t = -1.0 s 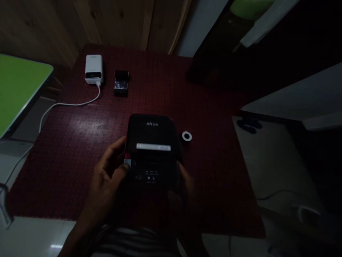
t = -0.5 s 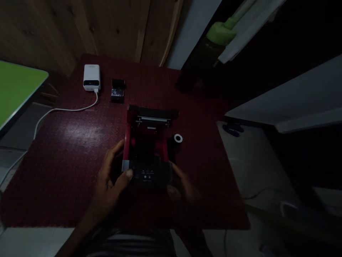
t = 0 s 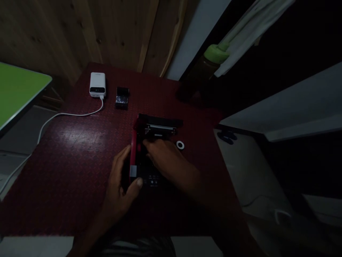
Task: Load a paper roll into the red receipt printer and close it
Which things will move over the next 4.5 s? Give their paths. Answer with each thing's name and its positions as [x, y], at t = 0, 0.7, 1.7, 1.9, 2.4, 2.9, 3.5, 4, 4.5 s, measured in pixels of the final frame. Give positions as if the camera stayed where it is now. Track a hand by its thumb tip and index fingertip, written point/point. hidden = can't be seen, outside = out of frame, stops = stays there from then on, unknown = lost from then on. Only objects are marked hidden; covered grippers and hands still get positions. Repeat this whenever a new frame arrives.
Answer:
black paper roll with white core: [180, 146] [180, 146] [185, 145] [222, 148] [147, 151] [146, 149] [152, 154] hidden hidden
black paper roll with white core: [171, 162] [199, 171] [189, 167] stops
left hand: [139, 176]/[131, 147] [137, 174]/[129, 147] [140, 173]/[130, 146] [139, 174]/[130, 147] [139, 175]/[131, 147] [139, 175]/[132, 147] [141, 125]/[142, 114] [141, 155]/[131, 137] [135, 160]/[129, 143]
right hand: [151, 151]/[141, 151] [193, 173]/[194, 163] [182, 149]/[179, 141] [206, 151]/[203, 137] [152, 152]/[145, 154] [151, 152]/[141, 154] [158, 170]/[150, 174] [163, 178]/[154, 180] [167, 183]/[163, 171]

